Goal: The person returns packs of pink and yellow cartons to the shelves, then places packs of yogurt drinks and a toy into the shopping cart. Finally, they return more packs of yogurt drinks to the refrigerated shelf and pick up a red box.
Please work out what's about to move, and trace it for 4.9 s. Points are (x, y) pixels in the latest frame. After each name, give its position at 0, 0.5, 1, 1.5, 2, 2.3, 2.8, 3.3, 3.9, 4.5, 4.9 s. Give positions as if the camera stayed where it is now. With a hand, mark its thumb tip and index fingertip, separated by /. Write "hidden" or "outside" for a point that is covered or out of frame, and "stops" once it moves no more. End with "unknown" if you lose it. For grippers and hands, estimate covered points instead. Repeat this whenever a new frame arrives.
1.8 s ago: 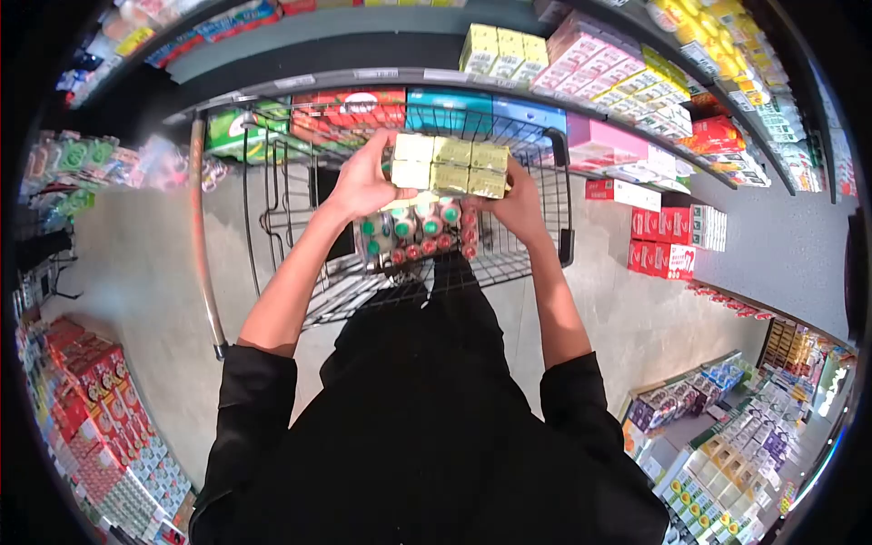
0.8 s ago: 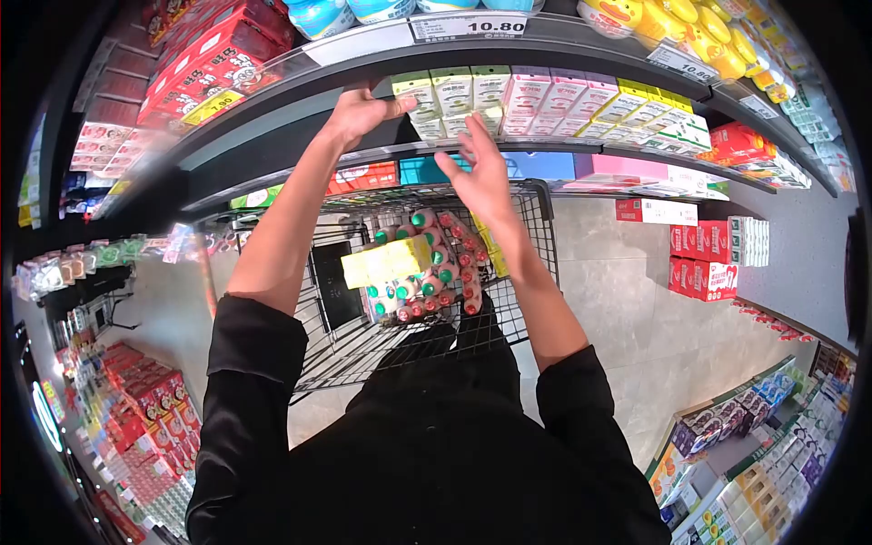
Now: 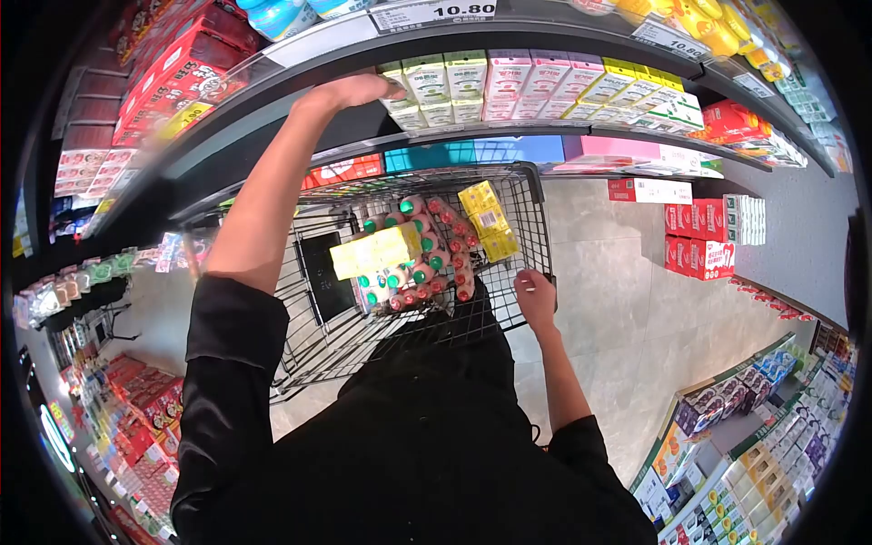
wire shopping cart: (388, 266) (382, 265) (380, 265) (379, 270) (378, 277) (374, 284) (371, 289) (366, 299) (354, 303) stops
left hand: (400, 95)/(395, 76) (391, 266)/(373, 223) (335, 358)/(335, 352) outside outside outside outside outside outside (263, 372)/(253, 363) (265, 344)/(269, 341)
right hand: (518, 281)/(520, 274) (513, 288)/(515, 286) (487, 308)/(489, 310) (487, 310)/(490, 310) (454, 328)/(468, 326) (416, 356)/(433, 346) (417, 360)/(429, 355) (412, 371)/(423, 372) (403, 381)/(412, 382) (405, 382)/(413, 386) (414, 372)/(423, 369)

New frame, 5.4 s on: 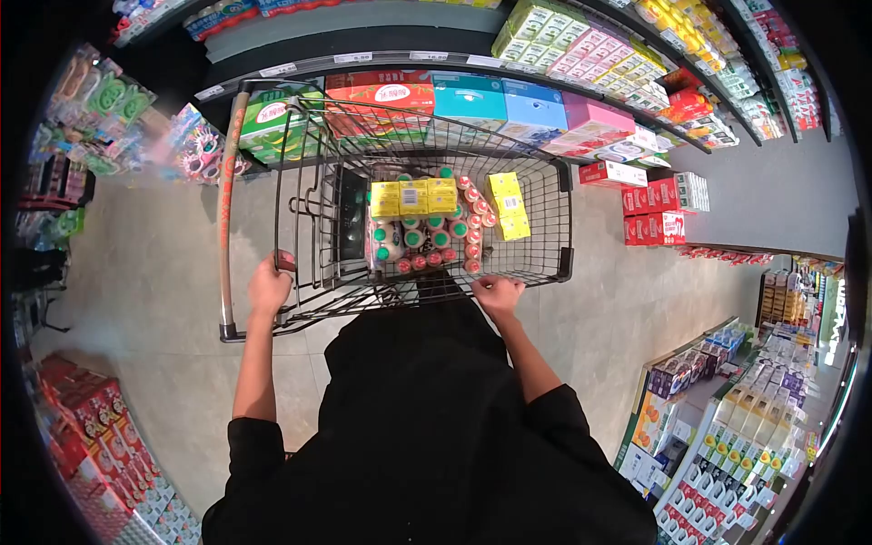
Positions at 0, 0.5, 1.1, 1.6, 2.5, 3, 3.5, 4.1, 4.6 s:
wire shopping cart: (405, 214) (378, 208) (369, 181) (379, 185) stops
yellow drink carton multipack: (413, 198) (413, 198) (413, 198) (413, 198) (381, 178) (394, 184) (432, 54) (446, 38) (458, 41)
left hand: (281, 275)/(288, 261) (256, 268)/(263, 258) (246, 232)/(248, 229) (282, 137)/(275, 116) (345, 150)/(347, 166) (351, 162)/(353, 165) (388, 34)/(383, 34) (416, 11)/(409, 31) (430, 13)/(418, 34)
right hand: (475, 285)/(480, 286) (452, 273)/(459, 277) (444, 240)/(449, 247) (457, 198)/(459, 203) (414, 141)/(411, 156) (432, 149)/(427, 159) (487, 40)/(481, 46) (475, 26)/(474, 30) (468, 55)/(486, 46)

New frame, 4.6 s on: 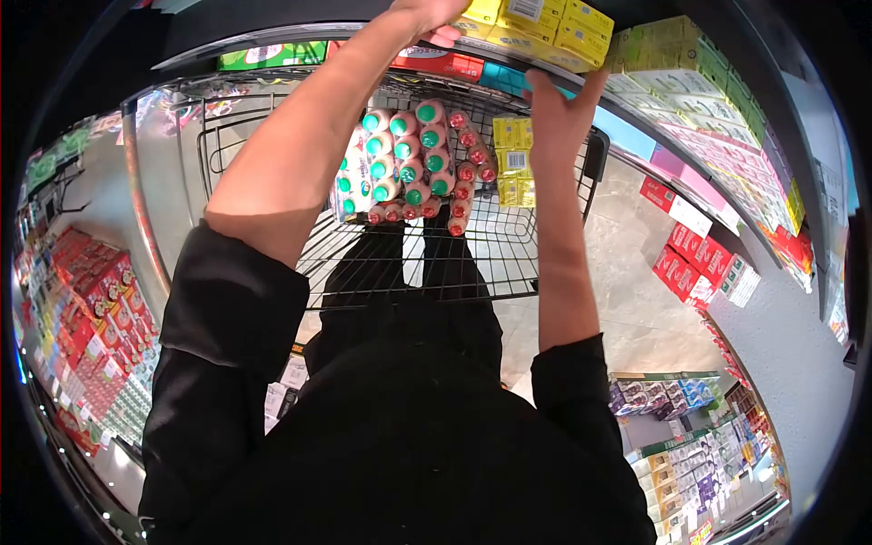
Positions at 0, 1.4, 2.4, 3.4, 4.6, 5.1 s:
yellow drink carton multipack: (534, 25) (555, 64) (526, 43) stops
yellow drink carton multipack: (515, 162) (515, 162) (515, 161) (517, 156) (517, 54) (530, 30)
left hand: outside (509, 40)/outside (473, 46)/(482, 3) (383, 269)/(385, 253) (416, 77)/outside unknown
right hand: (535, 72)/(578, 58) (512, 221)/(537, 205) (510, 209)/(543, 191) (506, 198)/(541, 186) (593, 135)/(606, 50) unknown

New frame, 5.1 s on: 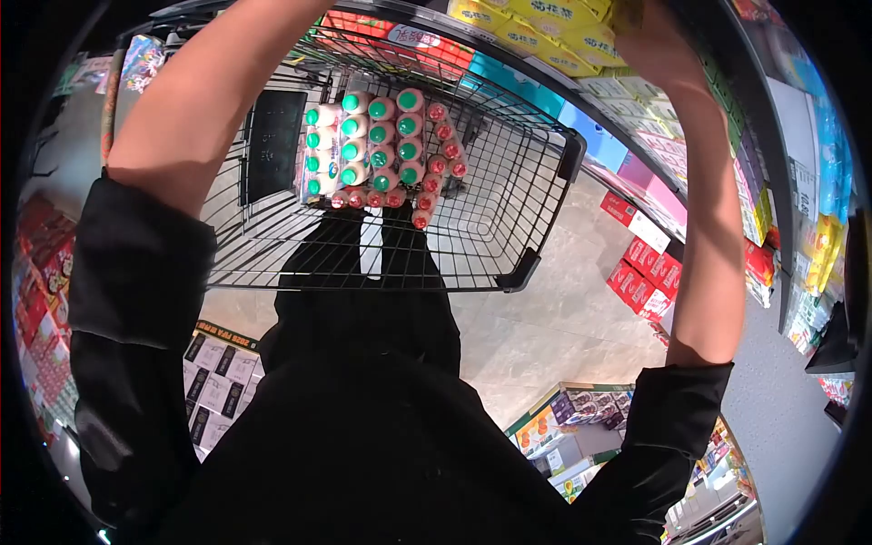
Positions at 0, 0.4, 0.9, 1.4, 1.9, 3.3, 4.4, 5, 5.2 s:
wire shopping cart: (343, 157) (343, 157) (345, 154) (339, 145) (322, 168) (266, 199) (238, 180) (227, 172) (212, 169)
yellow drink carton multipack: (549, 23) (560, 10) outside stops
red-capped yogurt drink pack: (448, 140) (448, 140) (448, 140) (448, 140) (448, 140) (448, 140) (448, 140) (448, 140) (393, 123)

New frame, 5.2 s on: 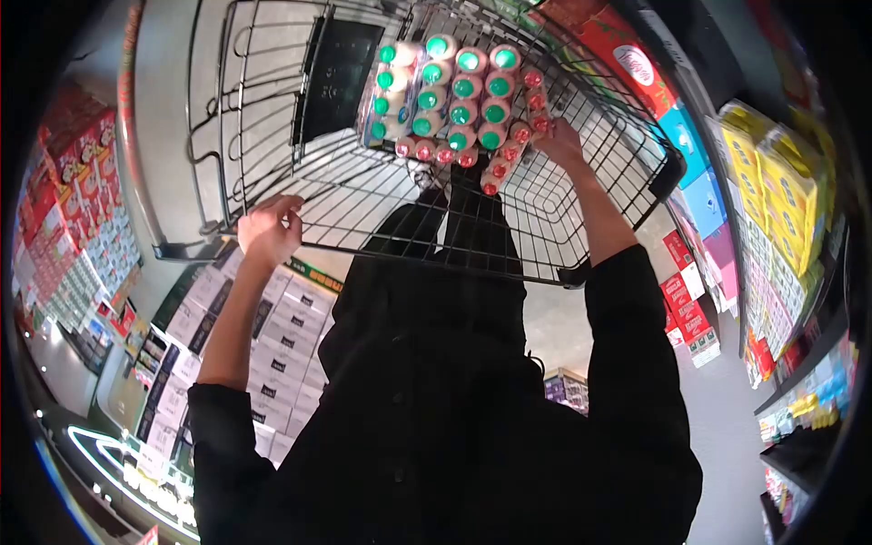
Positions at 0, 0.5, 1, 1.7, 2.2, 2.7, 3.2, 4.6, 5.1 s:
red-capped yogurt drink pack: (537, 104) (554, 105) (489, 212) (539, 117) (704, 24) (704, 26) (711, 23) (730, 39) (730, 39)
left hand: (290, 212)/(298, 203) (289, 210)/(297, 202) (383, 300)/(410, 214) (389, 235)/(379, 170) (346, 216)/(345, 205) (343, 212)/(346, 197) stops
right hand: (531, 144)/(551, 130) (550, 149)/(552, 141) (530, 330)/(513, 287) (524, 242)/(542, 203) (724, 69)/(740, 59) (728, 53)/(735, 45) (724, 42)/(747, 36) (515, 154)/(535, 146) (496, 141)/(510, 137)

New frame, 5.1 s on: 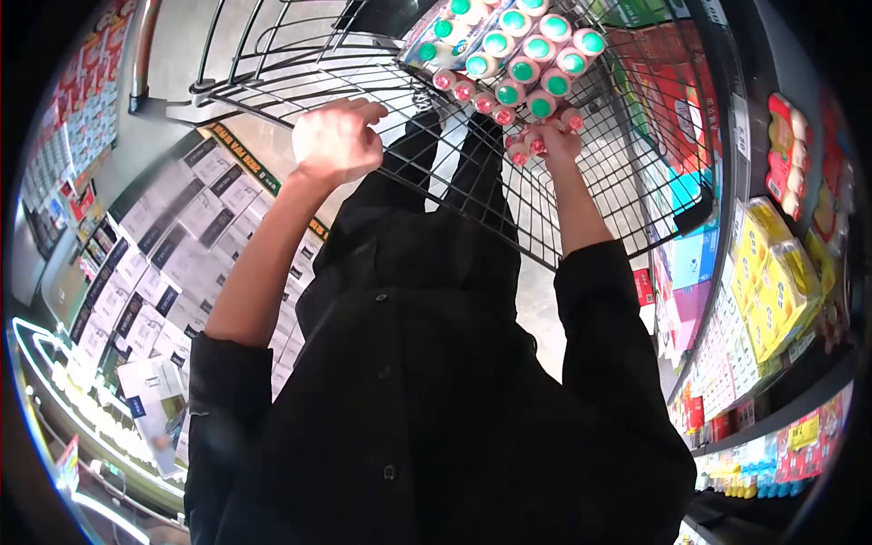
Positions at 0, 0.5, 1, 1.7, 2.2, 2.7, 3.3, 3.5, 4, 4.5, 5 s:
red-capped yogurt drink pack: (544, 138) (533, 192) (405, 235) (637, 271) (798, 150) (777, 136) (780, 138) (780, 135) (775, 158) stops
left hand: (365, 130)/(379, 116) (423, 201)/(482, 156) (375, 278)/(402, 203) (398, 244)/(430, 241) (394, 148)/(399, 135) (391, 146)/(399, 130) (390, 143)/(401, 126) (392, 142)/(400, 126) (381, 138)/(390, 121) (333, 92)/(339, 84) (333, 92)/(338, 83)
right hand: (534, 125)/(547, 127) (567, 193)/(556, 161) (539, 270)/(480, 240) (632, 266)/(658, 253) (793, 173)/(808, 161) (773, 166)/(790, 157) (774, 162)/(796, 154) (776, 158)/(801, 157) (518, 155)/(524, 149) (480, 94)/(489, 101) (486, 89)/(489, 89)

